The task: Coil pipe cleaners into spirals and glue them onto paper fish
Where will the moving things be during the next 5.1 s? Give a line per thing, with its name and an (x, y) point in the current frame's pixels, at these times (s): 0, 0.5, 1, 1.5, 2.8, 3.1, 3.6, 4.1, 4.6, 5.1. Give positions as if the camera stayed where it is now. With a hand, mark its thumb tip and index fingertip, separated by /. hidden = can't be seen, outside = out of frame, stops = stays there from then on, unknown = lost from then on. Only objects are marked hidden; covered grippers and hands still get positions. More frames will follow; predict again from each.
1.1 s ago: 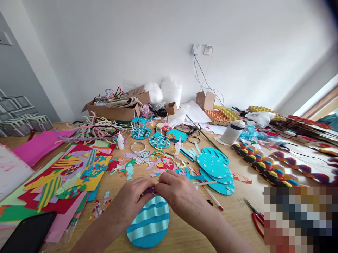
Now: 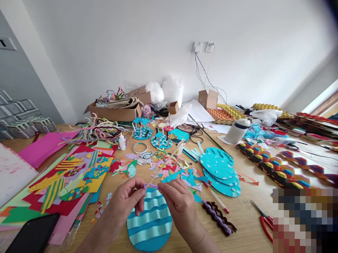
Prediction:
purple pipe cleaner: (146, 187) (161, 201) (155, 183) (153, 186) (153, 193) (153, 187) (153, 190) (156, 191) (157, 192) (149, 187)
wooden skewer: (163, 167) (180, 177) (178, 179) (164, 172) (176, 183) (170, 177) (168, 174) (172, 170) (172, 173) (165, 167)
left hand: (149, 187)/(146, 192) (153, 206)/(158, 215) (151, 195)/(149, 200) (152, 193)/(150, 201) (150, 195)/(152, 202) (149, 191)/(155, 189) (152, 194)/(155, 193) (157, 196)/(159, 198) (155, 194)/(157, 202) (151, 190)/(152, 196)
right hand: (162, 187)/(157, 189) (170, 192)/(168, 202) (168, 184)/(164, 175) (159, 181)/(158, 186) (159, 192)/(165, 202) (156, 186)/(161, 200) (163, 192)/(160, 196) (167, 191)/(160, 191) (163, 188)/(162, 196) (165, 196)/(163, 200)

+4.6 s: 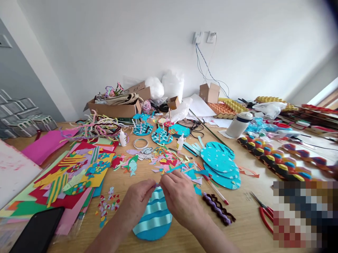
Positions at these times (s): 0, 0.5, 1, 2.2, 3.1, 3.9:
purple pipe cleaner: (158, 185) (149, 180) (157, 188) (161, 191) stops
wooden skewer: (172, 167) (165, 161) (174, 169) (187, 179) (189, 195) hidden
left hand: (155, 187)/(158, 195) (151, 184)/(152, 188) (157, 191)/(157, 198) (159, 195)/(158, 203) (155, 193)/(158, 200) (156, 192)/(156, 202)
right hand: (163, 181)/(163, 189) (165, 188)/(163, 193) (161, 183)/(162, 193) (163, 188)/(166, 193) (166, 189)/(167, 195) (169, 192)/(166, 197)

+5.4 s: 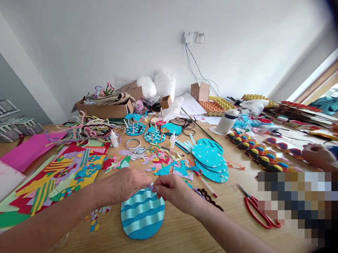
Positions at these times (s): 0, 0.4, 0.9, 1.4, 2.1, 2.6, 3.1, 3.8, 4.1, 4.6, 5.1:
purple pipe cleaner: (152, 186) (151, 188) (151, 187) (149, 162) (139, 165) (141, 170) (142, 171) (132, 176) (108, 161) (130, 167) (145, 180)
wooden skewer: hidden hidden hidden (174, 189) (152, 188) (149, 189) (149, 190) (150, 214) (143, 202) (239, 210) (218, 199)
left hand: (146, 186)/(141, 194) (140, 186)/(140, 195) (145, 184)/(143, 193) (143, 162)/(149, 148) (145, 173)/(145, 176) (146, 177)/(147, 179) (142, 173)/(145, 174) (139, 180)/(138, 180) (116, 166)/(114, 163) (138, 176)/(134, 169) (152, 183)/(150, 179)
right hand: (154, 188)/(154, 196) (153, 191)/(154, 196) (156, 187)/(153, 196) (157, 173)/(157, 180) (147, 178)/(144, 187) (147, 184)/(146, 192) (148, 184)/(146, 192) (141, 195)/(141, 199) (147, 213)/(150, 219) (239, 211)/(238, 218) (166, 193)/(164, 191)

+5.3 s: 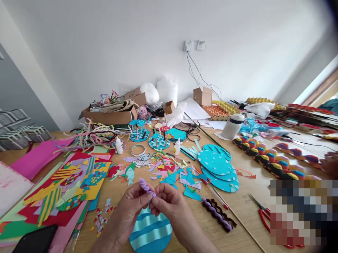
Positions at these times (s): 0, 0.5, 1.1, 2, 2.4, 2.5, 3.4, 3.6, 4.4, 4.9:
purple pipe cleaner: (147, 188) (130, 184) (141, 192) (143, 196) (145, 199) (146, 198) (151, 196) (154, 197) (212, 217) (215, 222)
left hand: (154, 194)/(153, 190) (137, 182)/(133, 186) (143, 187)/(139, 193) (140, 184)/(136, 194) (142, 192)/(139, 200) (142, 190)/(139, 198) (145, 188)/(142, 196) (148, 189)/(144, 196) (162, 214)/(162, 212) (137, 211)/(135, 212)
right hand: (152, 198)/(154, 197) (155, 193)/(157, 195) (151, 197)/(157, 200) (152, 199)/(155, 204) (153, 201)/(156, 205) (154, 200)/(157, 205) (165, 204)/(165, 207) (168, 205)/(168, 209) (230, 231)/(226, 233) (231, 240)/(229, 238)

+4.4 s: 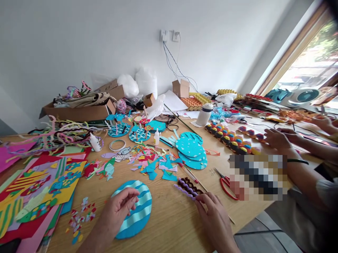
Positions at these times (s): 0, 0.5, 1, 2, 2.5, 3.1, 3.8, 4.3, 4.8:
left hand: (139, 198)/(140, 197) (114, 201)/(114, 203) (105, 192)/(108, 186) (102, 191)/(106, 183) (94, 191)/(101, 183) (105, 194)/(105, 184) (118, 191)/(125, 190) (100, 169)/(100, 166) (48, 175)/(50, 172)
right hand: (198, 199)/(196, 201) (197, 205)/(196, 205) (148, 194)/(145, 196) (149, 175)/(147, 180) (150, 172)/(150, 177) (140, 194)/(139, 198) (162, 201)/(162, 209) (154, 202)/(155, 210) (148, 189)/(148, 195)

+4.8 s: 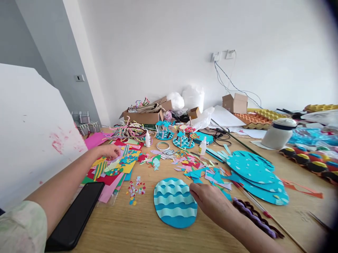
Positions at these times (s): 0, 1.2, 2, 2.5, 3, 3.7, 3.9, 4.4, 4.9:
left hand: (122, 150)/(122, 150) (110, 150)/(109, 148) (152, 191)/(154, 186) (144, 175)/(146, 174) (130, 158)/(130, 155) (129, 159)/(129, 157) (129, 160)/(129, 157) (130, 156)/(130, 155) unknown
right hand: (194, 190)/(193, 198) (192, 182)/(191, 188) (194, 188)/(193, 185) (199, 195)/(195, 191) (195, 192)/(191, 195) (196, 193)/(190, 196) (195, 194)/(191, 198) (197, 192)/(192, 196) (171, 176)/(171, 171)

